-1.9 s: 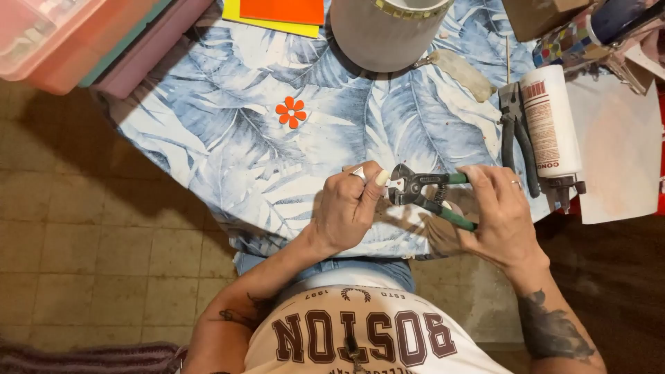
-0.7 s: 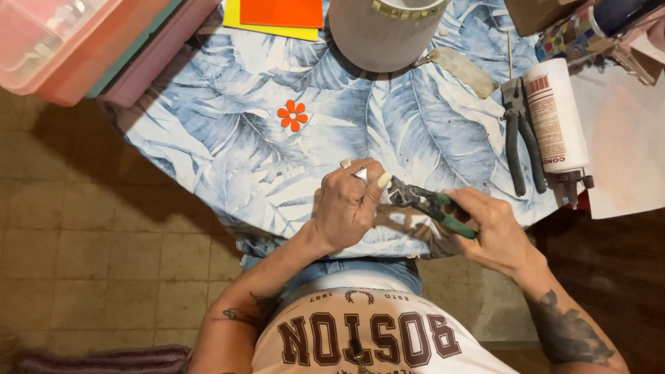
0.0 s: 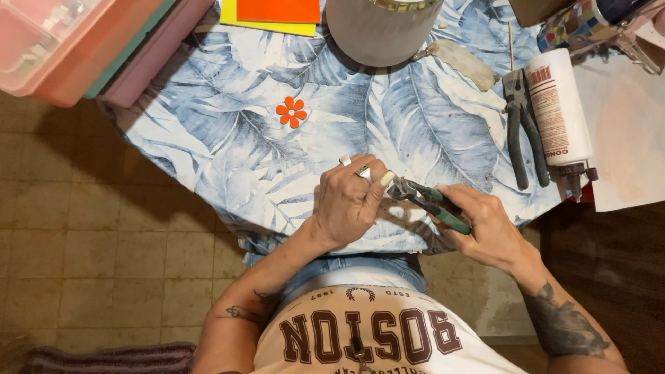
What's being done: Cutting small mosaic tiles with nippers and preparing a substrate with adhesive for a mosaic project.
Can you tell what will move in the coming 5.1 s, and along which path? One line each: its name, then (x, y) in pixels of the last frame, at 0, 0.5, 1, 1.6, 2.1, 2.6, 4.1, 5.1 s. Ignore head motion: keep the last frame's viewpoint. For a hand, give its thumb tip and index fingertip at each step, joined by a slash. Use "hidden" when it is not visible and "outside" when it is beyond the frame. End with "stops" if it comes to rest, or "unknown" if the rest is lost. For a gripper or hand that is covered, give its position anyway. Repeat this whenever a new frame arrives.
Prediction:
green-handled tile nippers: (424, 197) (422, 198) (423, 198) (422, 199) (424, 199) (461, 147) (332, 121) (332, 121)
small white tile piece: (395, 181) (394, 182) (395, 182) (395, 182) (394, 185) hidden hidden (315, 117)
left hand: (386, 176)/(374, 201) (383, 176)/(374, 199) (385, 177)/(375, 199) (384, 180)/(373, 203) (388, 181)/(377, 203) (374, 173)/(362, 194) (284, 156)/(291, 172) (295, 164)/(299, 163)
right hand: (440, 225)/(435, 193) (440, 225)/(434, 194) (442, 220)/(434, 194) (439, 220)/(434, 203) (440, 215)/(439, 206) (449, 172)/(494, 135) (308, 115)/(306, 114) (308, 115)/(313, 106)

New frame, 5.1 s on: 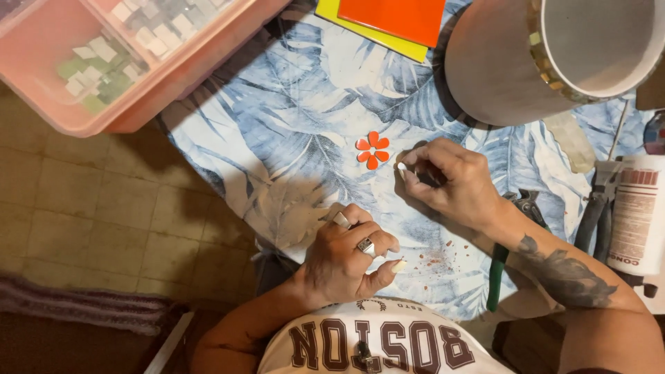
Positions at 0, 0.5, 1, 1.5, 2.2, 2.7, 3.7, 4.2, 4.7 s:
green-handled tile nippers: (519, 220) (519, 220) (519, 220) (519, 220) (519, 220) (519, 220) (551, 244) (654, 197) (613, 66)
small white tile piece: (401, 166) (374, 153) stops
left hand: (400, 263)/(395, 249) (390, 261)/(385, 247) (387, 261)/(375, 249) (385, 260)/(375, 250) (382, 259)/(376, 248) (382, 261)/(375, 250) (444, 310)/(438, 287) (421, 298)/(428, 284) (444, 312)/(456, 302)
right hand: (401, 172)/(410, 162) (373, 156)/(380, 150) (377, 156)/(378, 145) (377, 157)/(379, 144) (379, 159)/(381, 148) (379, 162)/(375, 150) (503, 251)/(518, 266) (597, 209)/(598, 239) (591, 85)/(596, 100)

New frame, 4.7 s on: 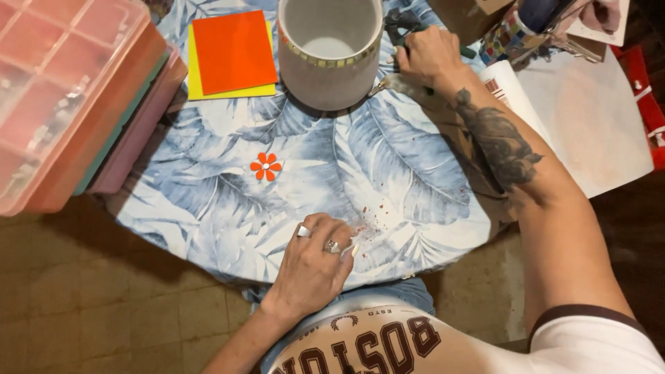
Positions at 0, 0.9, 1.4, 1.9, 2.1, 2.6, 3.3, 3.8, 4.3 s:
green-handled tile nippers: (410, 29) (419, 45) stops
pink and green cloth: hidden hidden hidden (454, 174) (412, 198) (378, 246) (270, 324) (295, 265) (477, 225)
left hand: (349, 252)/(348, 237) (324, 207)/(323, 198) (350, 219)/(357, 204) (433, 222)/(464, 191) (409, 201)/(428, 192) (369, 316)/(384, 301) (269, 345)/(239, 312) (226, 317)/(225, 290) (265, 295)/(271, 278)
right hand: (403, 47)/(419, 55) outside unknown

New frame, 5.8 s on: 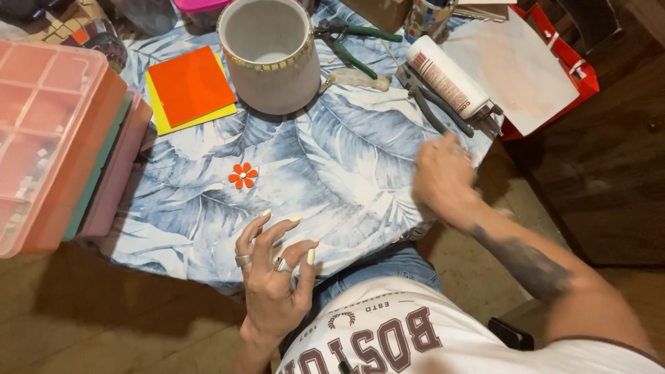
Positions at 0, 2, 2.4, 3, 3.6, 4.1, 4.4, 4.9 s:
pale sandpaper sheet: (506, 71) (551, 74) (518, 113) (356, 170) (344, 178) stops
left hand: (303, 252)/(316, 246) (363, 226)/(363, 218) (273, 222)/(269, 209) (229, 199)/(223, 188) (204, 209)/(189, 195) (198, 211)/(185, 196) stops
right hand: (432, 168)/(436, 153) (593, 112)/(601, 98) (578, 157)/(566, 129) (405, 148)/(403, 132) (247, 175)/(239, 173) (235, 179)/(226, 175) stops

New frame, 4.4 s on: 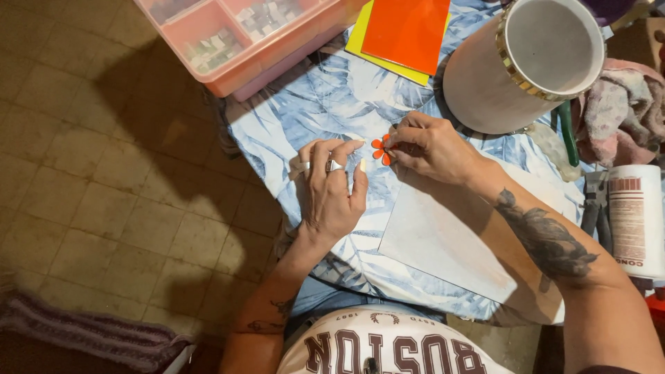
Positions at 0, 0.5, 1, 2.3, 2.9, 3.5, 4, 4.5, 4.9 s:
small white tile piece: (386, 149) (386, 148) (387, 149) (436, 188) (452, 198) hidden hidden hidden hidden
left hand: (358, 165)/(361, 145) (360, 166)/(363, 146) (359, 166)/(362, 146) (450, 196)/(454, 184) (465, 210)/(465, 200) (463, 240)/(449, 231) (447, 304)/(448, 247) (443, 310)/(447, 248) (441, 310)/(448, 248)
right hand: (394, 152)/(389, 144) (391, 151)/(388, 145) (388, 155)/(390, 145) (450, 191)/(451, 178) (476, 206)/(463, 222) (479, 213)/(473, 222) (461, 234)/(467, 239) (487, 271)/(493, 272) (439, 169)/(446, 174)

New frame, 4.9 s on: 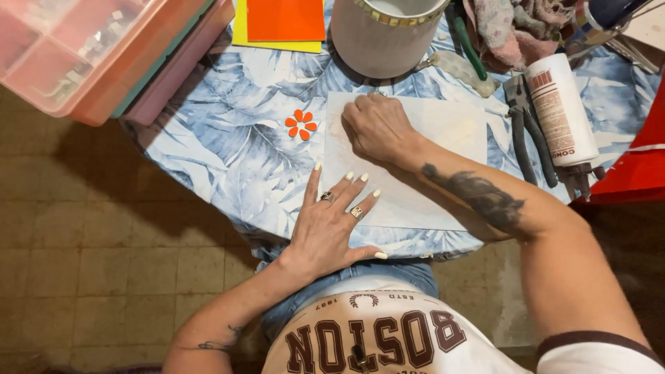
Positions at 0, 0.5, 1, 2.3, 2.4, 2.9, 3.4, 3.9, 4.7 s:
left hand: (384, 253)/(375, 195) (389, 239)/(378, 191) (397, 189)/(399, 167) (392, 255)/(385, 202) (393, 257)/(385, 202) (391, 256)/(386, 201) (403, 199)/(398, 171) (399, 191)/(402, 177) (397, 244)/(388, 202)
right hand: (351, 125)/(360, 127) (456, 175)/(461, 172) (409, 169)/(411, 193) (425, 203)/(434, 201) (413, 197)/(422, 192) (419, 196)/(425, 191) (417, 171)/(417, 195) (411, 176)/(413, 206) (361, 137)/(370, 141)

